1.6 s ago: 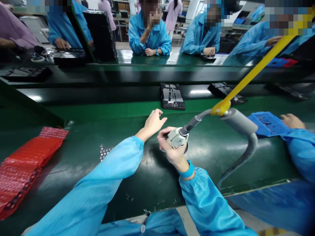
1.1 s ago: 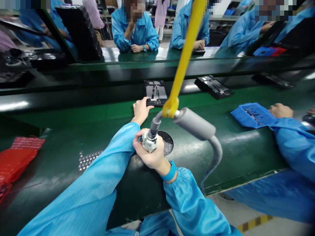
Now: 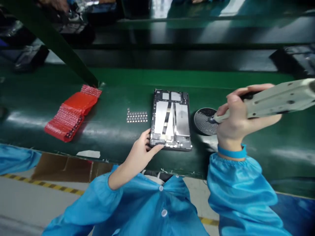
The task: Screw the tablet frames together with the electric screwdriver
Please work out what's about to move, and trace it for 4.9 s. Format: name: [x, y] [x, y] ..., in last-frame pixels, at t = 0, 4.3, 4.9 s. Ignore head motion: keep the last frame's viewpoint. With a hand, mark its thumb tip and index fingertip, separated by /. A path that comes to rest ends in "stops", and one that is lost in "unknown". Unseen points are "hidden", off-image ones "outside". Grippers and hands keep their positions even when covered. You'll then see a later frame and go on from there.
white electric screwdriver: [273, 102] [267, 106] [297, 89]
black and silver tablet frame: [171, 119] [165, 115] [191, 115]
left hand: [162, 145]/[154, 130] [159, 131]/[159, 115] [164, 129]/[160, 118]
right hand: [230, 96]/[243, 91] [260, 104]/[244, 114] [258, 80]/[261, 80]

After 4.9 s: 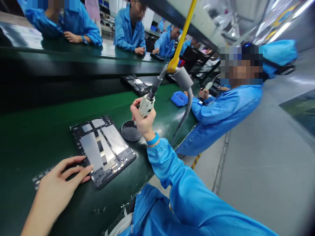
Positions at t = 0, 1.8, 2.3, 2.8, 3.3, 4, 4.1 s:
white electric screwdriver: [147, 106] [106, 125] [84, 144] [64, 156] [58, 160] [66, 154] [66, 155]
right hand: [131, 106]/[135, 103] [95, 143]/[101, 118] [57, 164]/[66, 146] [46, 172]/[49, 156] [46, 175]/[49, 156] [48, 170]/[50, 154] [43, 173]/[52, 154]

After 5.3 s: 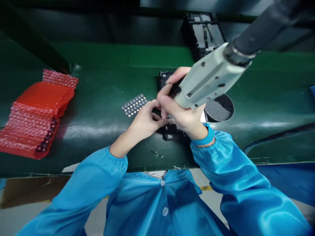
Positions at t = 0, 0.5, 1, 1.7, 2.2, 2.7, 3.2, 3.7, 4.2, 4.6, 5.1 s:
white electric screwdriver: [207, 79] [255, 84] [291, 87] outside outside outside outside [309, 67] [250, 88] [212, 100] [206, 102]
black and silver tablet frame: [178, 108] [185, 104] [184, 103] [177, 103] [177, 103] [179, 102] [180, 103] [181, 103] [177, 103] stops
left hand: [171, 120]/[165, 112] [167, 124]/[168, 107] [164, 110]/[163, 106] [164, 120]/[157, 106] [165, 120]/[158, 106] [166, 120]/[159, 106] [167, 119]/[160, 106] [169, 120]/[163, 105] [169, 121]/[169, 103] [168, 120]/[169, 105] [170, 119]/[169, 106]

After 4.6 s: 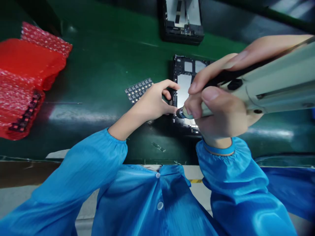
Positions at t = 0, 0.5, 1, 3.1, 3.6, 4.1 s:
white electric screwdriver: [268, 84] [261, 85] [261, 77] outside outside outside
black and silver tablet frame: [190, 93] [190, 93] [190, 91] outside [290, 10] [209, 40]
left hand: [175, 112]/[179, 96] [177, 112]/[179, 96] [179, 112]/[181, 96] [239, 120]/[211, 99] [273, 152]/[236, 100] [224, 79]/[211, 68]
right hand: [223, 67]/[234, 42] [177, 94]/[208, 47] [205, 77]/[243, 39] outside outside [286, 61]/outside

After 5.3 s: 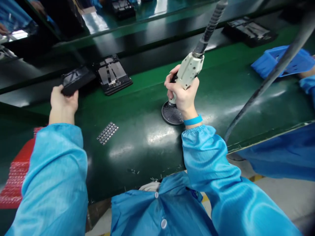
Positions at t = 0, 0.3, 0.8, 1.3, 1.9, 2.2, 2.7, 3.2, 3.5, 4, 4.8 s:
white electric screwdriver: [188, 72] [183, 74] [183, 76] [182, 76] [190, 77] [156, 99] [127, 111] [124, 112] [132, 109] [105, 110] [107, 111]
black and silver tablet frame: [79, 79] [101, 77] [140, 121] [142, 118] [145, 119] [145, 119] [145, 119] [145, 119] [145, 119] [144, 119] [142, 119]
strip of small circuit boards: [107, 133] [107, 133] [107, 133] [107, 133] [114, 131] [114, 131] [119, 131] [107, 134] stops
left hand: [61, 84]/[64, 83] [88, 100]/[88, 97] [133, 143]/[129, 134] [138, 145]/[125, 127] [121, 136]/[112, 126] [122, 136]/[114, 124] [122, 128]/[121, 127] [134, 137]/[134, 133] [133, 135]/[135, 132] [135, 136]/[129, 128] [136, 135]/[127, 131]
right hand: [168, 82]/[172, 75] [164, 83]/[168, 78] [163, 85]/[167, 79] [162, 84]/[167, 81] [162, 90]/[172, 70] [138, 113]/[140, 96] [115, 125]/[112, 109] [108, 114]/[115, 103] [115, 114]/[124, 101] [96, 127]/[96, 113] [92, 129]/[103, 115]

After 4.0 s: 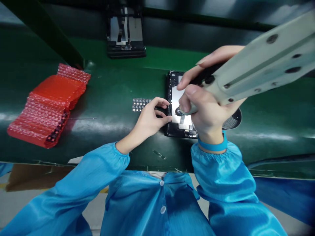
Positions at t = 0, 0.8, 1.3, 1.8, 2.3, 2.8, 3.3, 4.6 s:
white electric screwdriver: [256, 66] [221, 72] [217, 74] [194, 75] outside [301, 79] outside [219, 90]
right hand: [184, 89]/[201, 67] [168, 90]/[182, 77] [168, 95]/[175, 82] [162, 92]/[167, 75] [266, 76]/[287, 70] [252, 82]/[266, 73] [265, 71]/[304, 57] [171, 104]/[182, 90]

